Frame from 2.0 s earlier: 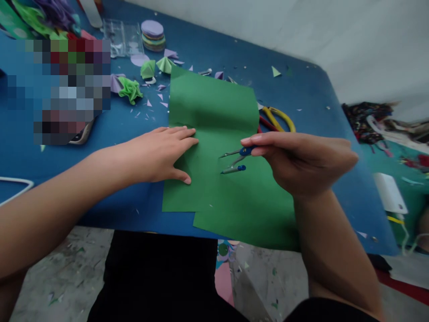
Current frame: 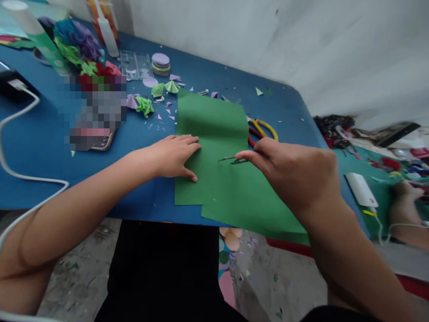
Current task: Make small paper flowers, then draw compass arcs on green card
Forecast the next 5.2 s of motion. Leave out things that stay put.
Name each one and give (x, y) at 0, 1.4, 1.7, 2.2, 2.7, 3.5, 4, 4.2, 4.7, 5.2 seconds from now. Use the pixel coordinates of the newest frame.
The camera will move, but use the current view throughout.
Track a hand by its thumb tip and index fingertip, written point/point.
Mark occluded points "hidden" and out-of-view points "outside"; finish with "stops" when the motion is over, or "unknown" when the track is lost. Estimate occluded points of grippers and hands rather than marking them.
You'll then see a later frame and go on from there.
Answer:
blue and silver drawing compass: (234, 160) (218, 146) (216, 158) (238, 148) (249, 134) (246, 138) (251, 139) (251, 142) (241, 161) (233, 156)
rectangular green card sheet: (212, 150) (212, 150) (212, 150) (212, 150) (214, 151) (214, 151) (217, 155) (220, 170) (220, 191) (217, 188)
left hand: (195, 179)/(199, 145) (194, 177)/(199, 146) (193, 178)/(199, 146) (195, 179)/(195, 137) (193, 211)/(207, 156) (190, 185)/(203, 156) (184, 132)/(184, 115) (186, 140)/(185, 128) (188, 167)/(178, 164) (188, 165)/(172, 165)
right hand: (235, 152)/(259, 160) (217, 134)/(217, 131) (228, 156)/(226, 151) (252, 136)/(237, 124) (268, 117)/(265, 106) (266, 121)/(266, 116) (272, 122)/(272, 117) (273, 123)/(272, 119) (255, 143)/(252, 138) (246, 146)/(245, 142)

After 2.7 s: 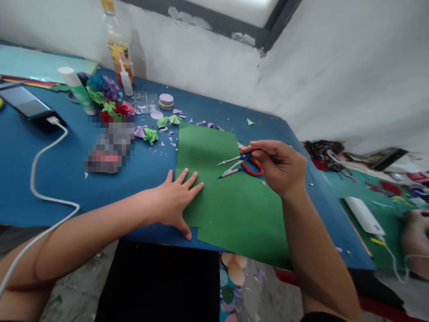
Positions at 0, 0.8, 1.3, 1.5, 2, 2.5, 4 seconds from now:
blue and silver drawing compass: (236, 163) (235, 165) (239, 167) (239, 169) (231, 186) (224, 182) (222, 189)
rectangular green card sheet: (209, 174) (209, 174) (212, 178) (215, 192) (215, 213) (212, 210) (212, 210)
left hand: (188, 233)/(203, 179) (187, 206)/(199, 179) (183, 157)/(183, 143) (184, 165)/(184, 155) (185, 189)/(177, 186) (186, 187)/(171, 187) (184, 188)/(170, 185)
right hand: (250, 150)/(247, 143) (250, 153)/(249, 149) (255, 153)/(255, 150) (256, 155)/(254, 152) (242, 170)/(238, 167) (234, 173)/(232, 170) (224, 181)/(223, 180)

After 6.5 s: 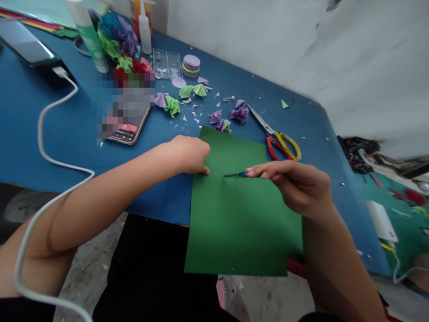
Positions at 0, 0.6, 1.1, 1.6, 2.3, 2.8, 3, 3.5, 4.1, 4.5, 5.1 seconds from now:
blue and silver drawing compass: (239, 174) (261, 175) (252, 164) (264, 174) (264, 142) (250, 140) (250, 143) (250, 142) (250, 142) (253, 145) (251, 130)
right hand: (264, 173)/(258, 177) (294, 160)/(280, 163) (274, 162)/(268, 162) (285, 176)/(279, 170) (278, 131)/(278, 126) (257, 128)/(253, 125) (258, 130)/(254, 127) (271, 130)/(257, 131) (272, 128)/(260, 129) (264, 129)/(259, 132) (264, 117)/(259, 119)

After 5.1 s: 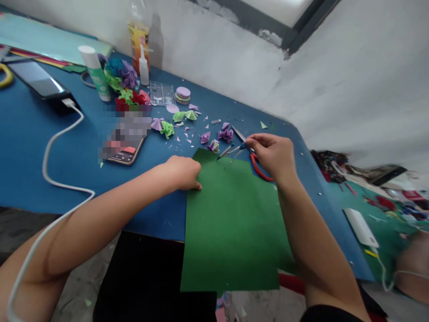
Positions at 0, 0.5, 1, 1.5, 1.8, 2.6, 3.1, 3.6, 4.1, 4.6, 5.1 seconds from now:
blue and silver drawing compass: (234, 149) (240, 166) (237, 169) (236, 170) (241, 169) (262, 162) (255, 165) (253, 164) (253, 166) (252, 166) (262, 172)
left hand: (199, 187)/(190, 180) (200, 187)/(189, 180) (200, 187)/(190, 179) (200, 187)/(189, 179) (200, 187)/(189, 180) (196, 153)/(199, 144) (201, 165)/(200, 149) stops
right hand: (243, 139)/(240, 141) (255, 160)/(255, 161) (243, 153)/(253, 164) (245, 159)/(254, 169) (250, 152)/(252, 160) (287, 158)/(273, 156) (278, 158)/(264, 156) (275, 157)/(262, 155) (275, 159)/(261, 157) (272, 160)/(259, 158) (273, 158)/(271, 160)

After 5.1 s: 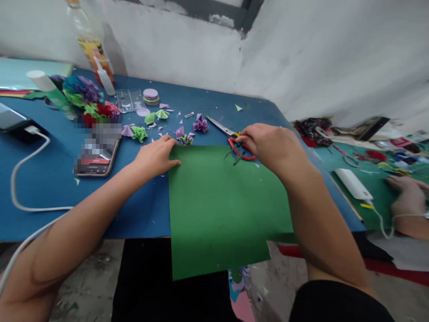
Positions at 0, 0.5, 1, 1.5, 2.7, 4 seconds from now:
blue and silver drawing compass: (235, 153) (235, 149) (235, 147) (224, 150) (238, 158) (234, 174)
right hand: (241, 137)/(242, 140) (243, 135)/(240, 138) (244, 133)/(236, 136) (237, 145)/(226, 148) (250, 152)/(236, 150) (248, 164)/(242, 165)

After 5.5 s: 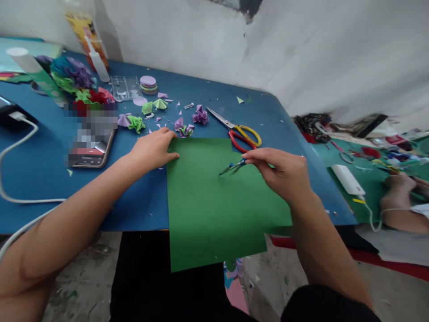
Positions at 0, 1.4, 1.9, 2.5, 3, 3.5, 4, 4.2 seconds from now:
blue and silver drawing compass: (234, 167) (245, 175) (243, 179) (246, 167) (246, 167) (238, 181) stops
rectangular green card sheet: (209, 193) (209, 193) (209, 193) (209, 193) (208, 193) (199, 176) stops
left hand: (177, 154)/(175, 138) (176, 154)/(175, 138) (176, 154)/(174, 138) (177, 154)/(174, 138) (170, 140)/(173, 136) (163, 126)/(163, 124) stops
right hand: (249, 157)/(240, 158) (252, 161)/(265, 168) (250, 171)/(267, 178) (252, 155)/(256, 156) (262, 158)/(258, 158) (256, 172)/(249, 173) (252, 168)/(245, 170) (252, 171)/(244, 173)

